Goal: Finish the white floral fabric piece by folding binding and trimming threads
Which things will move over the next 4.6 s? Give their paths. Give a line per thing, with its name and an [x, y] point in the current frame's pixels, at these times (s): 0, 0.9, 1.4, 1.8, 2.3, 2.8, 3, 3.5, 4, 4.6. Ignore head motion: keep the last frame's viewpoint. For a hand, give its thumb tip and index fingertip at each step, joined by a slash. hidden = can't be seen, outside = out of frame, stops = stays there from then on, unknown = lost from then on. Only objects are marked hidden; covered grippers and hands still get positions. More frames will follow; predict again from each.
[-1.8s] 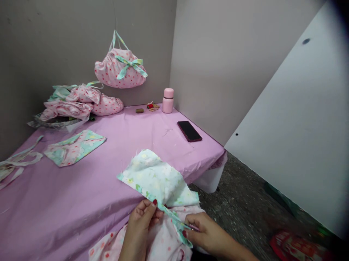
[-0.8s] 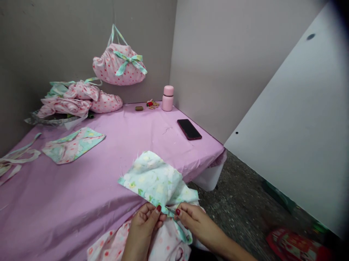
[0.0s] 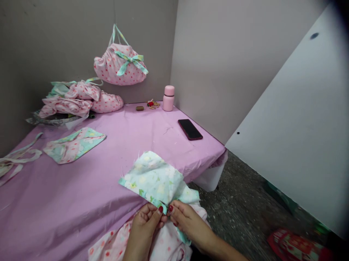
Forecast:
small metal thread snips: [167, 207] [167, 207] [165, 205] [164, 205] [161, 204] stops
left hand: [166, 207]/[163, 212] [164, 206]/[161, 213] [165, 206]/[161, 214] [158, 200]/[155, 207] [159, 203]/[155, 208] [160, 203]/[156, 208] [160, 203]/[156, 208] [158, 202]/[155, 208] [159, 202]/[157, 208] [157, 201]/[154, 206]
right hand: [168, 204]/[172, 217] [168, 207]/[172, 216] [166, 204]/[168, 215] [165, 203]/[169, 213] [163, 204]/[166, 214] stops

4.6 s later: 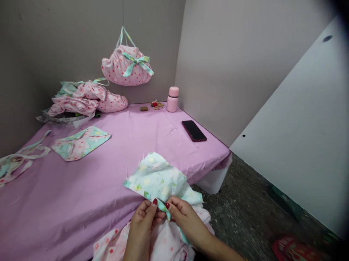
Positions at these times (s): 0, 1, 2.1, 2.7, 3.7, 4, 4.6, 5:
small metal thread snips: [164, 203] [170, 210] [175, 208] [170, 209] [160, 204] stops
left hand: [161, 201]/[158, 206] [162, 202]/[157, 207] [157, 201]/[153, 206] [156, 202]/[151, 208] [155, 202]/[151, 205] [155, 202]/[151, 206] [153, 201]/[153, 206] [153, 203]/[154, 208]
right hand: [165, 202]/[169, 213] [164, 215]/[169, 217] [176, 208]/[180, 221] [171, 207]/[174, 220] [162, 203]/[166, 213] [162, 204]/[167, 213] [158, 202]/[162, 213] [157, 202]/[160, 212]

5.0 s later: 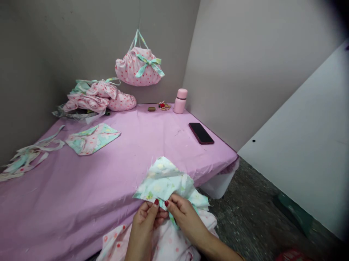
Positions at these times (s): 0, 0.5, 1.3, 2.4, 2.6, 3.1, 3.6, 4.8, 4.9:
white floral fabric piece with mint binding: [168, 183] [168, 184] [168, 183] [168, 184] [168, 184] [168, 185] [168, 185] [170, 192] [170, 192]
left hand: [162, 201]/[162, 206] [158, 199]/[157, 205] [158, 198]/[157, 204] [156, 200]/[157, 205] [155, 199]/[155, 206] [156, 201]/[156, 208] [155, 200]/[156, 207] [150, 206]/[144, 211] [151, 205]/[144, 211]
right hand: [165, 201]/[168, 211] [166, 201]/[170, 212] [164, 200]/[165, 210] [163, 200]/[167, 211] [162, 201]/[166, 211] [161, 201]/[166, 211] [160, 201]/[164, 211] [167, 208]/[173, 220] [166, 208]/[172, 219]

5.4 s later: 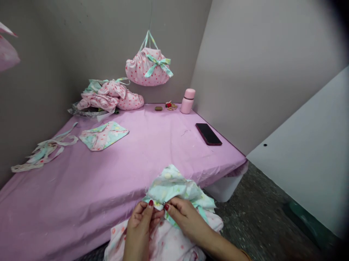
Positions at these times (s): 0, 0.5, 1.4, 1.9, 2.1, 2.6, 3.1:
left hand: [157, 202]/[151, 206] [157, 203]/[151, 207] [158, 204]/[155, 208] [158, 205]/[156, 209] stops
right hand: [166, 205]/[169, 216] [166, 206]/[167, 215] [162, 207]/[159, 213] [161, 205]/[158, 214] [161, 205]/[159, 215] [159, 203]/[160, 215] [159, 204]/[158, 208]

